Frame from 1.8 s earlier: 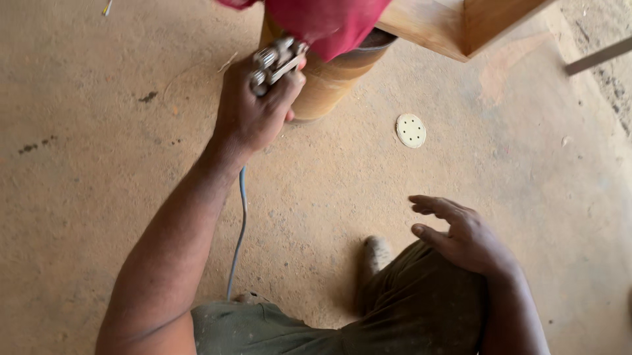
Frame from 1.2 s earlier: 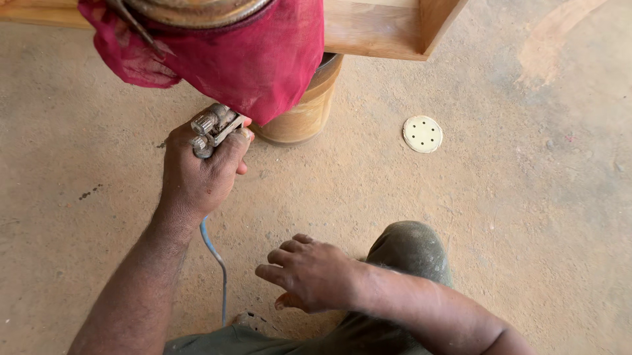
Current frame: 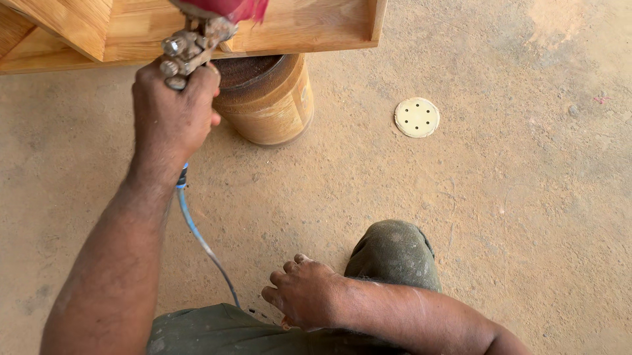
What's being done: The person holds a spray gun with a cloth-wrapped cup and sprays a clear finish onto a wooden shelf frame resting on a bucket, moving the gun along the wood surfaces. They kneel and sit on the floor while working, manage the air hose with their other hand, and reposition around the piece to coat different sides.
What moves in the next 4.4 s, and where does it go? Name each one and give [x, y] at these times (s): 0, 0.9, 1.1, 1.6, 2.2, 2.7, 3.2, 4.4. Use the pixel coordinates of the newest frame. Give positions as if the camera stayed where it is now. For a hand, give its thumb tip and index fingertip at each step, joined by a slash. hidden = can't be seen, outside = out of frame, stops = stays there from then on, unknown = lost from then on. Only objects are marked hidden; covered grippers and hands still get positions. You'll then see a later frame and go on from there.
spray gun with red cloth-wrapped cup: [202, 32] [198, 30] [210, 40] [217, 52] [256, 84] [147, 116] [25, 134] outside
thin blue air hose: [204, 247] [219, 245] [217, 248] [217, 254] [223, 255] [192, 273] [165, 265] [157, 252]
left hand: [206, 70]/[213, 79] [207, 70]/[212, 79] [212, 77]/[219, 85] [227, 88]/[233, 98] [266, 121]/[274, 123] [173, 156]/[180, 151] [68, 166]/[79, 163] [9, 170]/[20, 160]
right hand: [285, 332]/[271, 294] [286, 328]/[272, 292] [286, 327]/[271, 292] [287, 324]/[271, 289] [288, 324]/[273, 288] [288, 324]/[276, 289] [287, 314]/[269, 280] [283, 294]/[269, 263]

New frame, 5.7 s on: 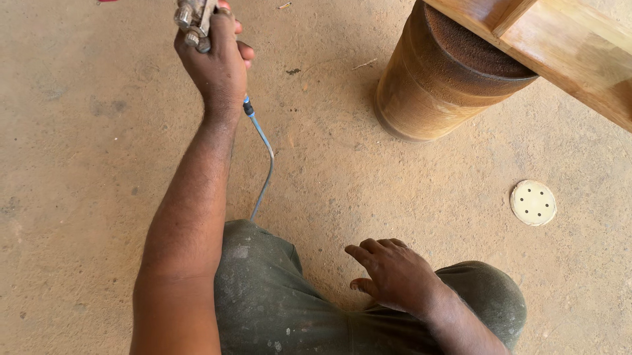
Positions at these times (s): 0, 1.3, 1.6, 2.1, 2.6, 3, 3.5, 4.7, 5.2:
spray gun with red cloth-wrapped cup: [197, 16] [369, 96] [450, 133] [471, 163] [442, 160] [339, 83] [233, 22] [164, 6] outside
thin blue air hose: [272, 160] [352, 228] [376, 248] [395, 254] [365, 242] [318, 216] [284, 181] [261, 167] [259, 169]
left hand: [219, 21]/[228, 10] [393, 148]/[397, 153] [445, 186]/[452, 180] [468, 206]/[482, 182] [433, 198]/[420, 203] [345, 130]/[350, 130] [246, 58]/[253, 55] [192, 41]/[200, 30] [187, 28]/[197, 16]
right hand: [350, 286]/[348, 249] [346, 307]/[345, 264] [349, 318]/[351, 277] [349, 322]/[350, 282] [348, 316]/[348, 272] [348, 315]/[345, 274] [346, 298]/[340, 256] [342, 289]/[338, 250] [344, 290]/[339, 251]

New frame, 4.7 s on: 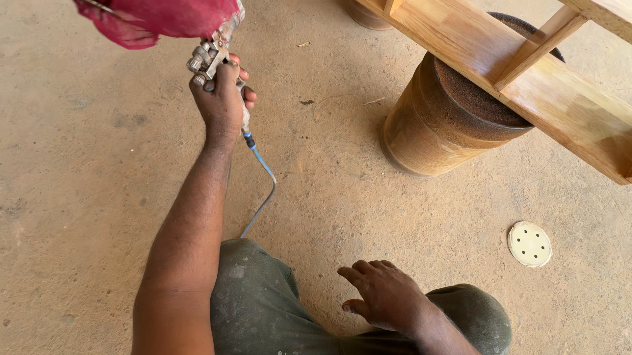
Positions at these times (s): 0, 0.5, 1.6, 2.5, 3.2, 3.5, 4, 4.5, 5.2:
spray gun with red cloth-wrapped cup: [210, 39] [209, 28] [430, 187] [357, 122] [350, 101] [392, 77] [388, 60] [379, 67] [430, 109]
thin blue air hose: [275, 184] [274, 186] [346, 275] [341, 249] [333, 243] [331, 230] [315, 210] [324, 224] [344, 250]
left hand: [229, 69]/[237, 61] [229, 59]/[238, 50] [418, 223]/[423, 217] [357, 167]/[360, 171] [353, 138]/[361, 138] [388, 107]/[391, 109] [382, 85]/[383, 88] [373, 95]/[375, 98] [417, 141]/[422, 141]
right hand: [341, 309]/[339, 271] [344, 310]/[340, 272] [344, 334]/[347, 295] [341, 339]/[342, 299] [338, 329]/[337, 289] stops

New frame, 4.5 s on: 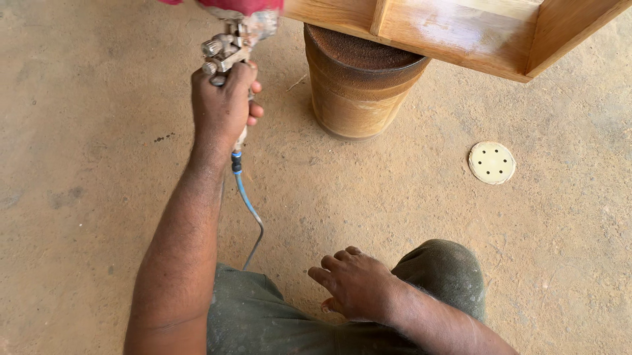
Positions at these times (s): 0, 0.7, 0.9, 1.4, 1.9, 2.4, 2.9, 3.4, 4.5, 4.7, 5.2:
spray gun with red cloth-wrapped cup: [237, 35] [295, 59] [331, 59] [377, 65] [421, 66] [356, 59] [400, 69] [377, 74] [417, 98] [335, 78] [103, 80]
thin blue air hose: [259, 221] [269, 242] [288, 236] [311, 234] [325, 227] [302, 232] [315, 228] [310, 226] [295, 242] [277, 237] [241, 219]
left hand: [246, 68]/[254, 70] [297, 99]/[307, 97] [331, 100]/[337, 96] [376, 98]/[377, 105] [412, 97]/[408, 109] [354, 94]/[355, 96] [395, 97]/[398, 107] [380, 99]/[393, 98] [385, 140]/[379, 150] [321, 118]/[326, 119] [132, 111]/[143, 107]
right hand: [323, 311]/[311, 270] [322, 313]/[310, 273] [327, 318]/[318, 277] [333, 323]/[325, 281] [333, 323]/[327, 284] [332, 325]/[322, 284] [343, 323]/[336, 279] [345, 323]/[337, 279] [341, 315]/[333, 272] [343, 313]/[330, 271] [323, 309]/[306, 271]

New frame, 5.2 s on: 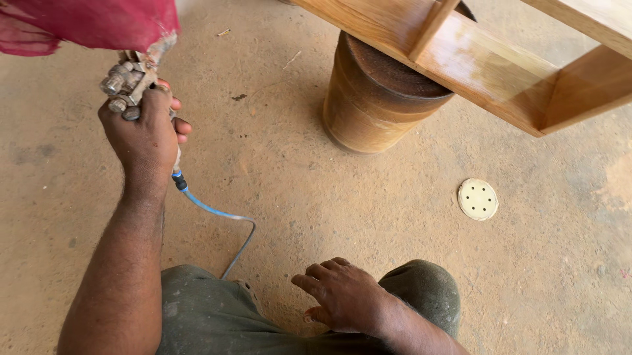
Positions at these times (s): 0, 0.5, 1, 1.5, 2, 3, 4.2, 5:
spray gun with red cloth-wrapped cup: [133, 54] [97, 141] hidden hidden hidden hidden outside outside
thin blue air hose: [242, 218] [220, 230] hidden hidden outside outside outside outside
left hand: [156, 92]/[168, 89] [153, 165]/[160, 173] unknown
right hand: [305, 318]/[293, 278] [298, 288]/[301, 266] outside unknown

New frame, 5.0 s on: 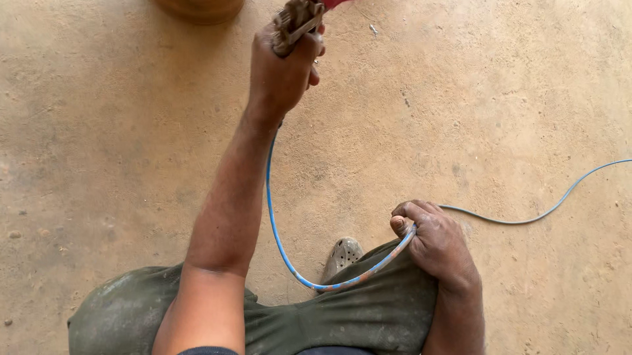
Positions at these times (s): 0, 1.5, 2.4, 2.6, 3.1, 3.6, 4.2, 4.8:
spray gun with red cloth-wrapped cup: [299, 20] outside [285, 6] [266, 0] [267, 5] [298, 20] [292, 23] outside
thin blue air hose: [395, 251] [399, 243] [394, 240] [397, 241] [396, 240] [402, 243] [394, 247] [388, 234]
left hand: [310, 37]/[319, 35] [325, 31]/[335, 33] [292, 24]/[307, 20] [284, 5]/outside [289, 12]/[301, 8] [313, 15]/[328, 14] [313, 15]/[320, 20] [373, 3]/outside
right hand: [392, 220]/[397, 221] [391, 220]/[397, 221] [387, 217]/[393, 218] [391, 220]/[398, 220] [389, 218]/[396, 219] [393, 220]/[400, 218] [385, 224]/[393, 223] [372, 220]/[378, 208]

